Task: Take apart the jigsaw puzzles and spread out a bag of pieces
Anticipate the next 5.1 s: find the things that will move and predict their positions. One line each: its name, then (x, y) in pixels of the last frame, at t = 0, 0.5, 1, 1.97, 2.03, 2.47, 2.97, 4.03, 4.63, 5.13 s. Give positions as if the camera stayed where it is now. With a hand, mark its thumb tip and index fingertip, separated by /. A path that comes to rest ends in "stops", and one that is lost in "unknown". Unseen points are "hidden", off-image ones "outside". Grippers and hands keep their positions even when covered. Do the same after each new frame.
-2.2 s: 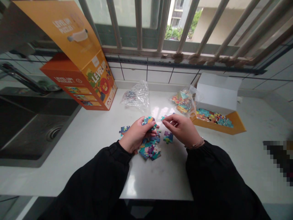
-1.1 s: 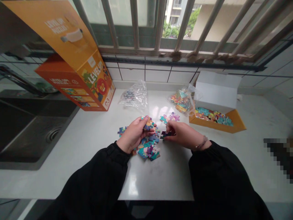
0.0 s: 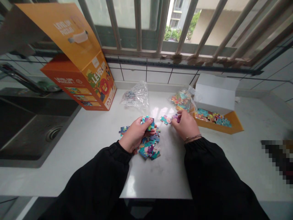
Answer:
clear printed plastic bag: (136, 98) (136, 98) (136, 98) (136, 98) (136, 98) (136, 98) (136, 98) (146, 105) (146, 110) (153, 114)
stack of teal and pink puzzle pieces: (148, 123) (148, 123) (152, 127) (140, 119) (140, 119) (145, 122) (158, 121) (158, 126) (155, 127) (161, 116)
left hand: (154, 119)/(152, 122) (154, 119)/(151, 122) (154, 116)/(156, 123) (145, 114)/(145, 115) (145, 113)/(144, 115) (150, 115)/(149, 117) (156, 116)/(159, 120) (143, 112)/(143, 115) (141, 120)/(141, 111) (158, 127)/(159, 128)
right hand: (174, 120)/(176, 114) (165, 122)/(166, 119) (157, 128)/(158, 124) (154, 141)/(151, 127) (155, 140)/(153, 128) (156, 126)/(158, 120) (154, 121)/(156, 118) (152, 127)/(153, 114) (152, 129)/(149, 119) (159, 120)/(155, 116)

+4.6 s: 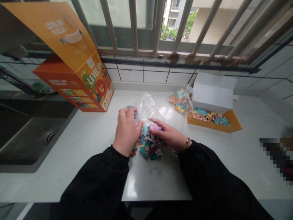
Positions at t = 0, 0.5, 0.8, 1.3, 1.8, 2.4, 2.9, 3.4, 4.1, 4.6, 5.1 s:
clear printed plastic bag: (144, 111) (150, 115) (147, 112) (138, 106) stops
stack of teal and pink puzzle pieces: (153, 128) (159, 117) (147, 115) (139, 104) stops
stack of blue and multicolored puzzle pieces: hidden hidden hidden (160, 127) (155, 132) (157, 125) (156, 124) (153, 130) (159, 122) (162, 121) (156, 124)
left hand: (139, 121)/(138, 111) (156, 128)/(157, 128) (145, 116)/(142, 109) (131, 131)/(122, 121) (142, 138)/(140, 132) (145, 131)/(142, 127) (145, 125)/(146, 120) (144, 128)/(148, 125) (155, 130)/(154, 133) (153, 129)/(153, 129) (132, 139)/(128, 129)
right hand: (150, 130)/(147, 119) (157, 120)/(153, 116) (159, 123)/(153, 118) (160, 131)/(164, 125) (155, 135)/(156, 125) (155, 128)/(157, 124) (154, 127)/(155, 125) (151, 136)/(153, 125) (161, 116)/(156, 119) (163, 116)/(158, 117) (157, 121)/(152, 123)

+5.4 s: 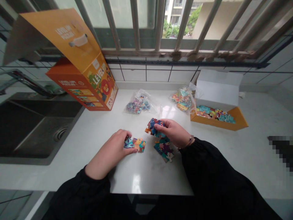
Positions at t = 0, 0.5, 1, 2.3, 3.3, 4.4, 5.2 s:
stack of blue and multicolored puzzle pieces: (155, 127) (153, 129) (161, 118) (140, 120) hidden (145, 125) (145, 125)
orange and teal puzzle section: (137, 145) (144, 130) (148, 122) hidden hidden hidden hidden
left hand: (136, 150)/(131, 138) (148, 134)/(143, 129) (148, 115)/(151, 119) (140, 114)/(141, 116) unknown
right hand: (153, 126)/(150, 127) (150, 131)/(152, 129) (161, 115)/(159, 117) (151, 134)/(153, 132) (157, 121)/(157, 124) (155, 137)/(151, 126) (167, 119)/(164, 117)

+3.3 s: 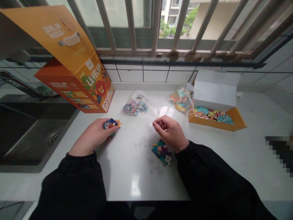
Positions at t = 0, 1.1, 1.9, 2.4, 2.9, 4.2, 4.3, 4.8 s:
teal and purple puzzle section: (162, 151) (162, 151) (162, 151) (162, 151) (162, 151) (157, 144) (156, 143) (151, 132)
right hand: (154, 124)/(154, 126) (153, 140)/(148, 129) (165, 121)/(162, 119) (171, 136)/(171, 128) (169, 131)/(172, 132) (158, 151)/(156, 140) (159, 149)/(156, 140) (151, 135)/(155, 132)

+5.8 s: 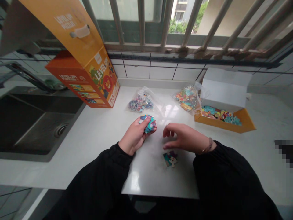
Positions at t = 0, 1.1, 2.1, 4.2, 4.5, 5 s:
clear printed plastic bag: (142, 102) (142, 102) (142, 102) (138, 139) (140, 134) (142, 109)
stack of blue and multicolored puzzle pieces: (148, 124) (148, 123) (165, 123) hidden hidden hidden
small teal, white and purple puzzle section: (170, 159) (164, 132) hidden hidden hidden hidden
right hand: (163, 145)/(164, 137) (160, 137)/(162, 133) (163, 117)/(159, 117) (138, 133)/(141, 125) (153, 149)/(146, 145) (161, 126)/(156, 127)

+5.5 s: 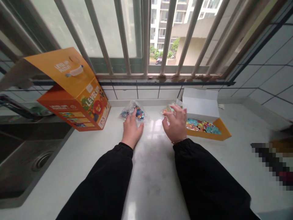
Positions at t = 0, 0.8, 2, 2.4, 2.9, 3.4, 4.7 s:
bag of orange and teal puzzle pieces: (171, 111) (161, 125) (171, 114) (171, 112) stops
left hand: (142, 123)/(136, 111) (139, 131)/(136, 127) (137, 126)/(137, 129) (140, 128)/(139, 134) (140, 129)/(140, 133) (140, 129)/(139, 132) (132, 122)/(121, 114)
right hand: (167, 118)/(165, 114) (156, 133)/(153, 131) (161, 120)/(158, 116) (159, 119)/(160, 113) (158, 123)/(160, 125) (154, 128)/(158, 126) unknown

